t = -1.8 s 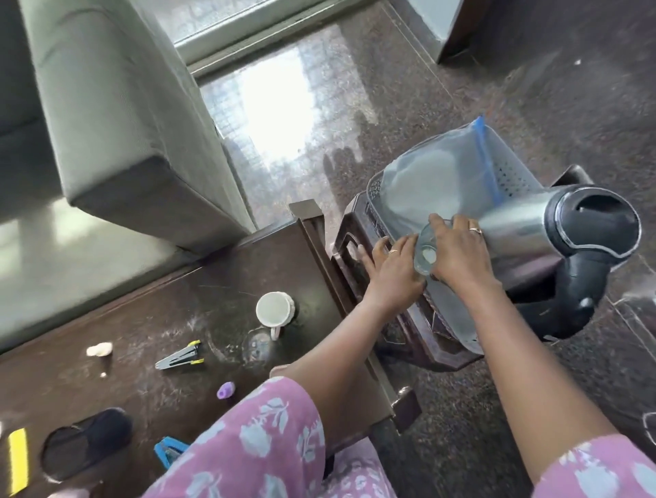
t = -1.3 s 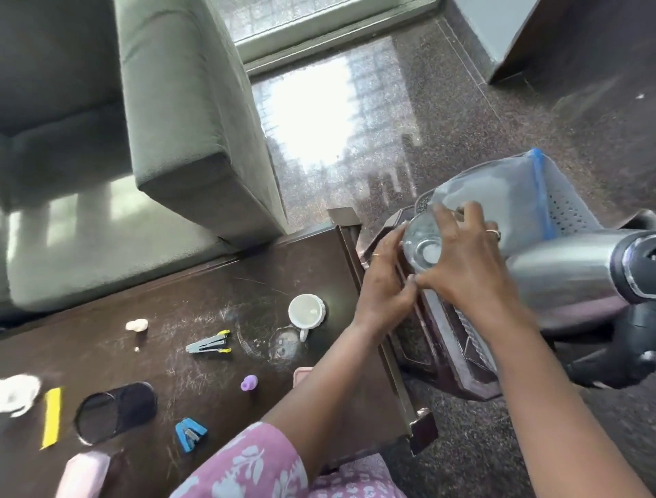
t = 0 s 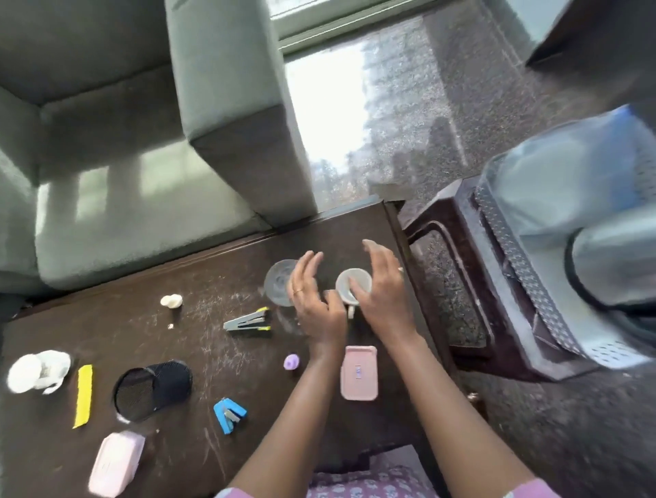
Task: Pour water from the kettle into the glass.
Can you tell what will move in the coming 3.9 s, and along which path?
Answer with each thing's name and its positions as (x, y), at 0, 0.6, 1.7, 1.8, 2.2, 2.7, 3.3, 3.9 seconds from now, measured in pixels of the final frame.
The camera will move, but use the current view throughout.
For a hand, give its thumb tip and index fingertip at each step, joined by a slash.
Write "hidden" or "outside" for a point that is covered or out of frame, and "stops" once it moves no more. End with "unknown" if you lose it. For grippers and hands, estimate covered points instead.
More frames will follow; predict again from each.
steel kettle with black handle: (620, 267) (620, 267) (626, 175) (567, 174) (413, 234) (385, 267) (378, 283) (372, 288)
left hand: (329, 294)/(320, 256) outside/(632, 220) (543, 202)/(558, 168) (488, 211)/(498, 180) (361, 283)/(355, 259) (314, 298)/(262, 274) (302, 300)/(266, 274) (301, 301)/(267, 274)
right hand: (352, 277)/(366, 239) outside outside outside (462, 253)/(494, 261) (379, 273)/(400, 260) (334, 296)/(340, 270) (321, 299)/(345, 283)

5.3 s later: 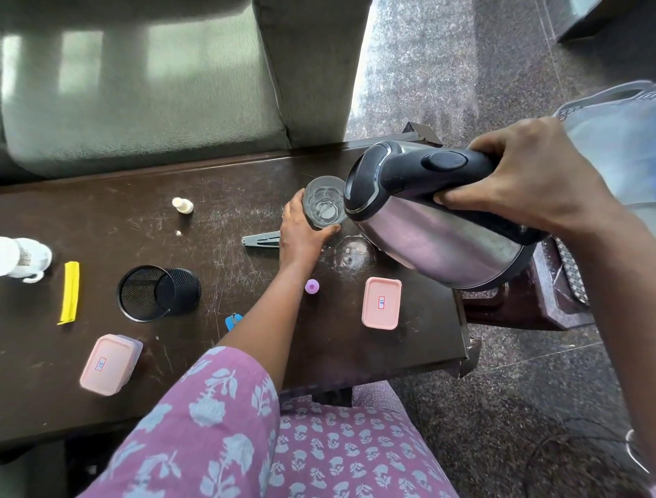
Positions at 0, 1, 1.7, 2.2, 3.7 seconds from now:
steel kettle with black handle: (436, 218) (443, 216) (449, 213) (449, 210) (450, 206)
right hand: (436, 195)/(460, 187) (442, 191)/(462, 183) (447, 187)/(465, 178) (445, 182)/(459, 171) (442, 180)/(460, 170)

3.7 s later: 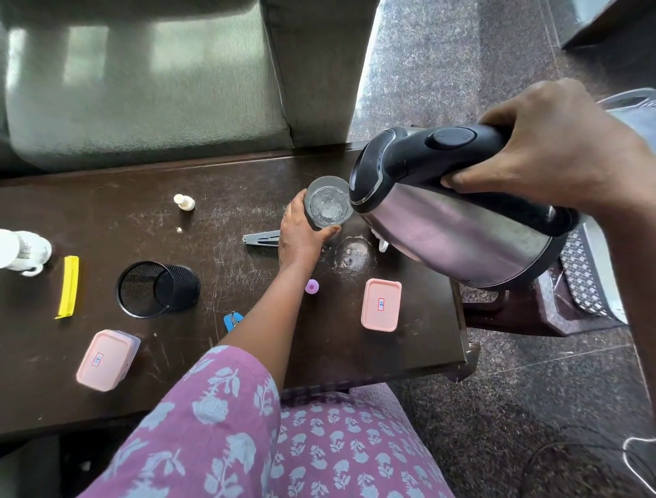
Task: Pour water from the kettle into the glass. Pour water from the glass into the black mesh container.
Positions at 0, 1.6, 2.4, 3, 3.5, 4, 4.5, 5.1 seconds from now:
steel kettle with black handle: (453, 207) (439, 214) (570, 206) outside outside outside outside outside
left hand: (337, 225)/(302, 190) (337, 225)/(300, 188) (466, 209)/(472, 168) (608, 219)/(618, 180) (576, 224)/(579, 178) (582, 224)/(583, 179) (449, 227)/(426, 198) (313, 239)/(295, 201)
right hand: (446, 181)/(464, 172) (460, 188)/(492, 188) outside outside outside outside (504, 231)/(538, 209) (314, 228)/(327, 165)

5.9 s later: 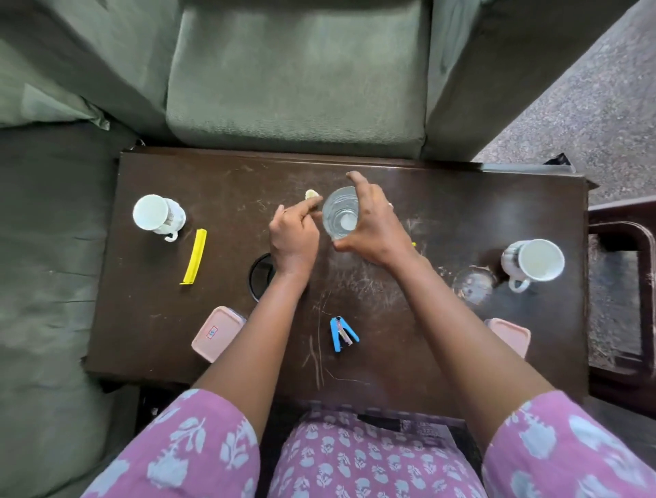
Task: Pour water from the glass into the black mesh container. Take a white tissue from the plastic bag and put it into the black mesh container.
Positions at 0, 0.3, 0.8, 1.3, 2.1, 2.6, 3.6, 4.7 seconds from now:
clear drinking glass: (342, 214) (315, 228) (308, 232) (313, 235) stops
clear plastic bag with blue zip: outside outside outside outside outside outside outside (578, 270)
white tissue: outside outside outside outside outside outside outside (501, 266)
left hand: (296, 219)/(311, 196) (274, 228)/(293, 217) (268, 236)/(288, 226) (285, 244)/(296, 221) outside outside outside (482, 257)/(474, 230)
right hand: (334, 244)/(349, 173) (307, 258)/(321, 190) (298, 262)/(316, 204) (322, 266)/(347, 202) outside outside outside (647, 256)/(655, 261)

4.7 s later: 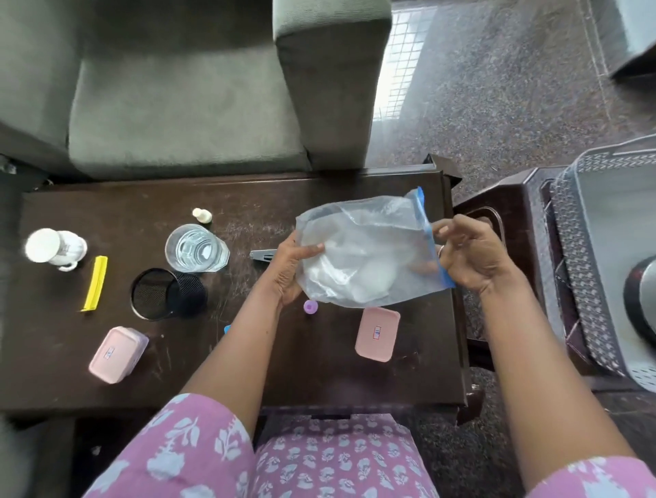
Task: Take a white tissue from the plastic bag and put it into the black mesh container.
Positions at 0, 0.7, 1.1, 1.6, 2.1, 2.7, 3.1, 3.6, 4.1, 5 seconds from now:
clear plastic bag with blue zip: (371, 249) (338, 276) (342, 273) (317, 284) (299, 299) stops
white tissue: (354, 257) (332, 279) (345, 271) (407, 266) (358, 250) (309, 258) (319, 269) (312, 281) (267, 269) (181, 283)
left hand: (328, 250)/(328, 228) (307, 264)/(316, 248) (299, 254)/(314, 249) (283, 282)/(282, 267) (293, 248)/(293, 237) (314, 257)/(321, 252) (309, 273)/(315, 266) (271, 287)/(277, 274) (233, 277)/(228, 265) (130, 295)/(132, 281)
right hand: (437, 232)/(433, 235) (336, 280)/(340, 268) (359, 251)/(356, 257) (406, 267)/(405, 258) (358, 249)/(354, 235) (324, 280)/(313, 270) (335, 262)/(329, 260) (333, 280)/(321, 270) (270, 269)/(271, 248) (173, 259)/(177, 263)

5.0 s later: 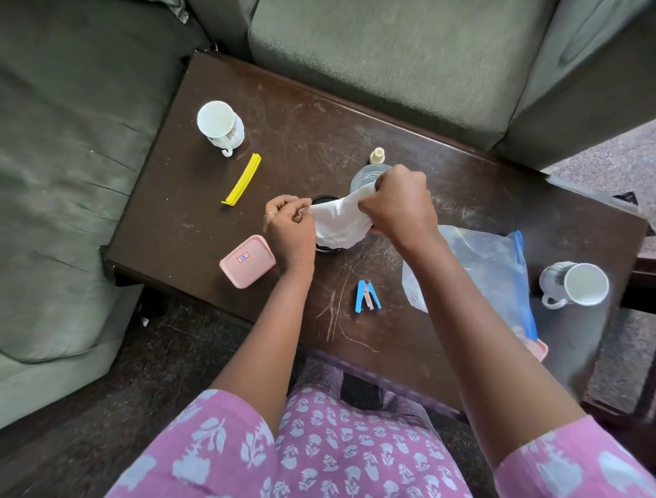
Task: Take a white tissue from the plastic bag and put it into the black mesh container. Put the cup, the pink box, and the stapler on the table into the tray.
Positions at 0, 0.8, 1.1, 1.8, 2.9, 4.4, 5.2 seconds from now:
clear plastic bag with blue zip: (480, 275) (480, 275) (469, 278) (498, 270) (534, 253) (535, 321) (540, 235)
left hand: (303, 213)/(307, 200) (381, 216)/(394, 204) (427, 238)/(434, 212) (452, 251)/(453, 243) (502, 225)/(506, 241) (508, 288)/(502, 284) (521, 274)/(502, 228)
right hand: (380, 199)/(376, 205) (412, 210)/(416, 229) (502, 269)/(510, 267) (550, 274)/(559, 264) (555, 264)/(563, 258) (569, 338)/(579, 338) (551, 222)/(583, 205)

